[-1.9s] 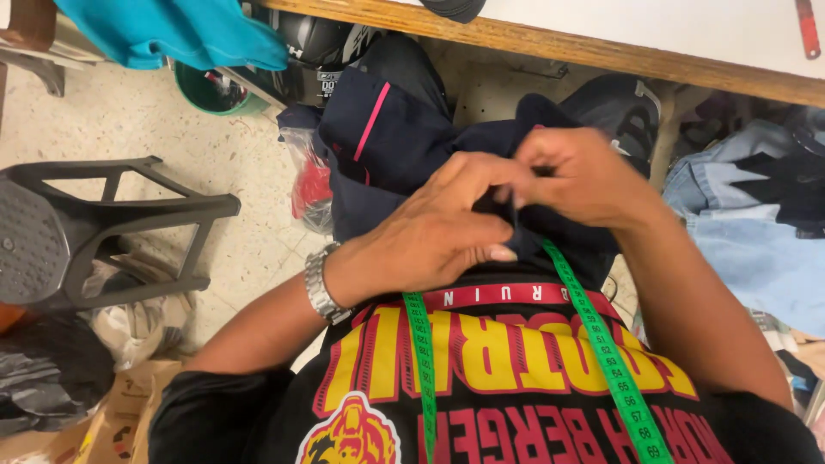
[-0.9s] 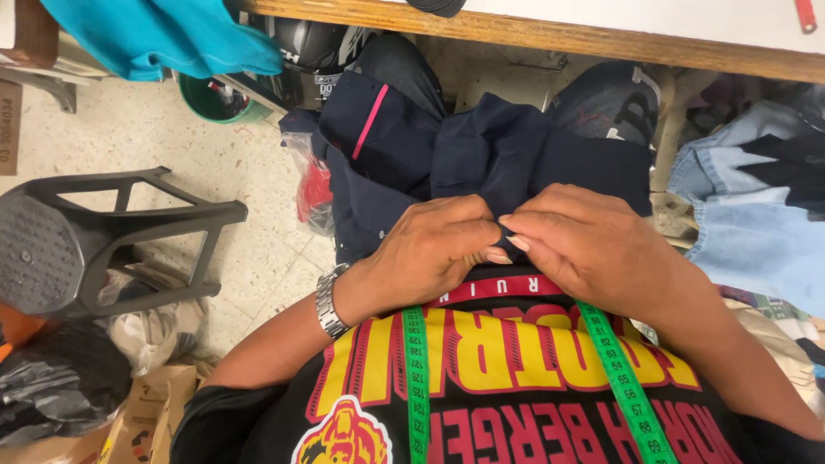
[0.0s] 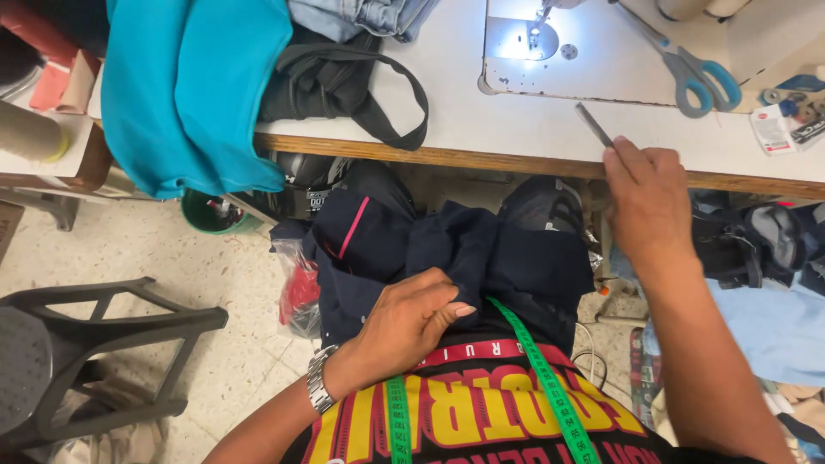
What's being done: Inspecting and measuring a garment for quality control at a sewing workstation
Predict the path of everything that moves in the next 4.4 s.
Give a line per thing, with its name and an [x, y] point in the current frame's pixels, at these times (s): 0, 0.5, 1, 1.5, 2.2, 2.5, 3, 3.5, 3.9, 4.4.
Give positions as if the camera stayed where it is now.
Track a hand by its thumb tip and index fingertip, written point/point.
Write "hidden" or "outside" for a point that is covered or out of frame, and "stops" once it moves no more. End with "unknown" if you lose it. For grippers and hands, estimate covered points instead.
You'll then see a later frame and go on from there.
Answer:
thin metal blade with red end: [603, 137] [534, 286] [474, 314] [469, 310] [461, 300] [469, 300] [476, 309] [461, 301] [468, 283] [513, 305]
left hand: [464, 308]/[450, 310] [455, 302]/[443, 304] [438, 301]/[442, 306] [444, 304]/[438, 302] [457, 308]/[441, 316] [456, 308]/[447, 311] [454, 306]/[451, 304] [454, 310]/[452, 308] [471, 320]/[456, 316] [448, 310]/[450, 313]
right hand: [619, 192]/[609, 150] [537, 296]/[542, 265] [510, 324]/[492, 315] [507, 322]/[487, 310] [507, 312]/[483, 295] [510, 313]/[488, 293] [518, 314]/[500, 305] [510, 311]/[486, 296] [520, 313]/[490, 286] [504, 314]/[500, 293]

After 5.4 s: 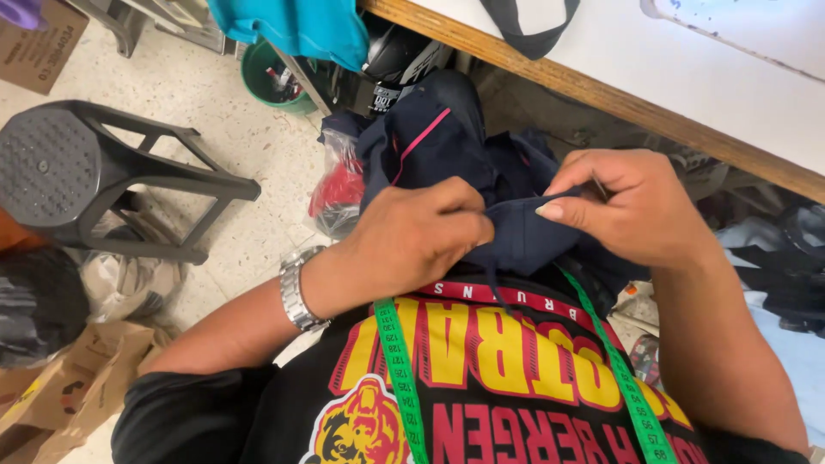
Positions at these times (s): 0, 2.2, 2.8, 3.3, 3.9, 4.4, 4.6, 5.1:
navy garment with pink trim: [483, 193] [493, 195] [493, 195] [469, 188] [469, 183] [462, 177] [454, 172] [541, 186]
thin metal blade with red end: [601, 191] [729, 44] [776, 46] [596, 171] [578, 188] [571, 145] [534, 136] [651, 78]
right hand: [543, 215]/[551, 198] [729, 54]/[746, 43] [756, 50]/[770, 39] [582, 176]/[589, 160] [565, 192]/[567, 178] [564, 160]/[557, 159] [517, 159]/[517, 145] [573, 104]/[591, 107]

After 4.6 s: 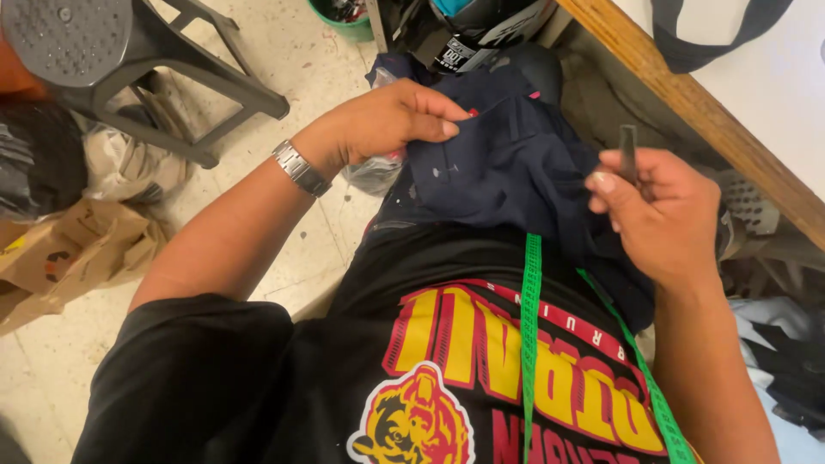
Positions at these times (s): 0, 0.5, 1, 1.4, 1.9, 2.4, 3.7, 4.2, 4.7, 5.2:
navy garment with pink trim: [509, 161] [595, 204] [607, 160] [583, 117] [562, 208] [532, 216] [572, 165] [569, 171] stops
thin metal blade with red end: [628, 157] [800, 138] outside outside [791, 165] [690, 228] [648, 224] [647, 230] [685, 217] [678, 212]
left hand: [452, 133]/[473, 128] [478, 201]/[532, 152] [556, 8]/[516, 14] [613, 0]/outside [666, 195]/[656, 176] [512, 181]/[531, 186] [653, 179]/[632, 182] [636, 198]/[622, 193] [651, 194]/[634, 191] [636, 204]/[621, 202]
right hand: [598, 176]/[603, 160] [691, 138]/[709, 147] outside outside [695, 222]/[692, 211] [637, 228]/[653, 224] [641, 194]/[641, 172] [647, 198]/[645, 177] [639, 202]/[638, 207] [629, 205]/[639, 221]

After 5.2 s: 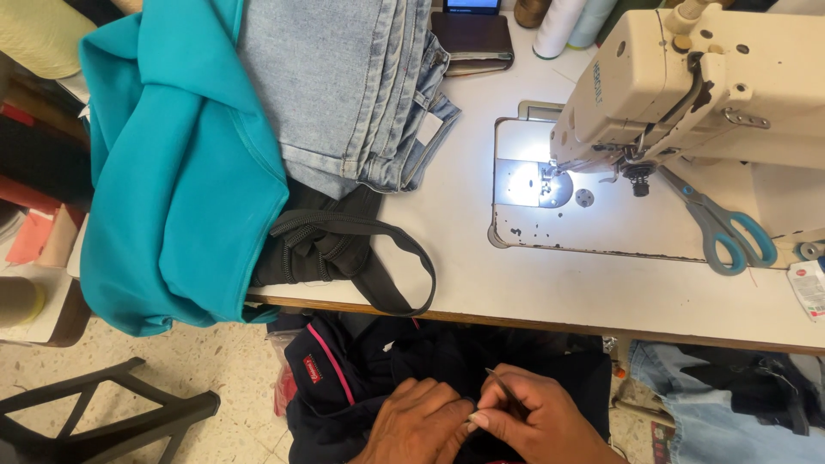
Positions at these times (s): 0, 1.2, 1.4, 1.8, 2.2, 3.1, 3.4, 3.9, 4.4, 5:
navy garment with pink trim: [445, 361] [442, 363] [433, 362] [402, 360] [398, 365] [435, 366] [444, 367] [446, 370] stops
thin metal blade with red end: [508, 393] [504, 399] [494, 379] [471, 383] [467, 396] [453, 407] [457, 407] [455, 408] [455, 412] [454, 419]
left hand: [473, 415]/[466, 413] [480, 423]/[478, 419] [467, 410]/[460, 414] [448, 407]/[454, 392] [444, 412]/[455, 390] [461, 423]/[463, 425] [457, 418]/[461, 417] [465, 424]/[462, 427] [463, 427]/[455, 434] [464, 435]/[458, 431]
right hand: [471, 414]/[488, 420] [492, 412]/[480, 421] [499, 402]/[480, 395] [484, 410]/[473, 380] [482, 417]/[473, 387] [477, 430]/[466, 398] [479, 431]/[469, 398] [480, 430]/[469, 397] [478, 436]/[469, 405] [480, 438]/[469, 411]

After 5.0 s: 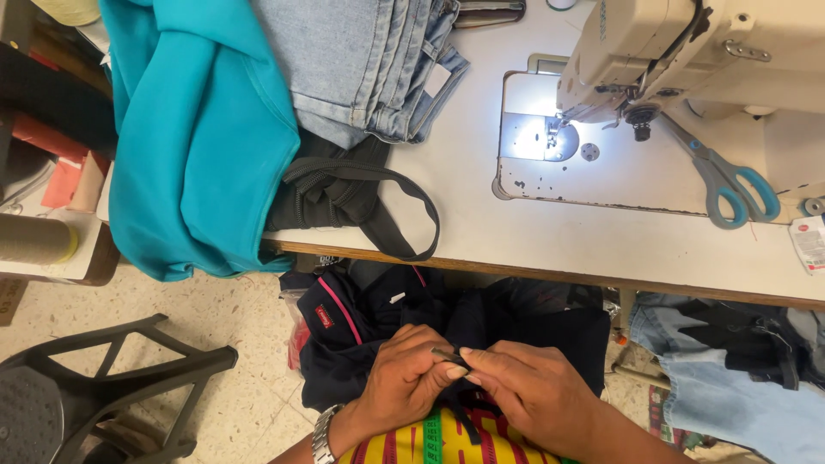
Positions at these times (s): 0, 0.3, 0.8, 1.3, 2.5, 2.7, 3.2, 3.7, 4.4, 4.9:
navy garment with pink trim: [449, 316] [449, 316] [449, 316] [449, 310] [449, 316] [448, 316] [448, 317] [433, 313] [427, 317] [421, 314]
thin metal blade with red end: [451, 357] [469, 350] [477, 366] [488, 370] [496, 365] [491, 367] [498, 364] [498, 351] [499, 334] [495, 317]
left hand: [459, 368]/[454, 369] [464, 372]/[463, 364] [452, 369]/[469, 364] [487, 374]/[475, 346] [480, 364]/[478, 365] [480, 364]/[476, 366] [478, 365]/[473, 366] [469, 357]/[472, 360] [462, 349]/[471, 354] [460, 350]/[467, 355]
right hand: [475, 374]/[466, 350] [477, 367]/[469, 351] [466, 369]/[470, 351] [476, 371]/[472, 354] [496, 368]/[484, 353] [497, 369]/[482, 351] [497, 362]/[489, 345] [510, 345]/[507, 340] [475, 339]/[470, 341] [479, 326]/[474, 337]

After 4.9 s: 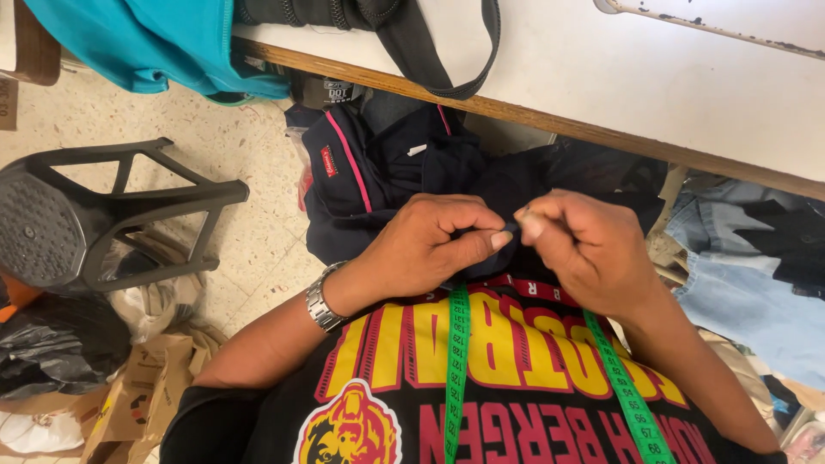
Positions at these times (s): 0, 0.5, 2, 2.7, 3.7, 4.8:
navy garment with pink trim: [458, 183] [452, 183] [440, 190] [474, 168] [470, 178] [457, 174]
thin metal blade with red end: [555, 200] [555, 179] [483, 277] hidden hidden hidden
left hand: [502, 235]/[509, 243] [500, 233]/[506, 240] [496, 210]/[507, 208] [500, 224]/[501, 219] [494, 231]/[494, 231] [485, 224]/[486, 230]
right hand: [530, 208]/[519, 221] [530, 207]/[516, 224] [477, 269]/[465, 261] [509, 222]/[503, 214] [508, 231]/[504, 221] [519, 218]/[517, 214]

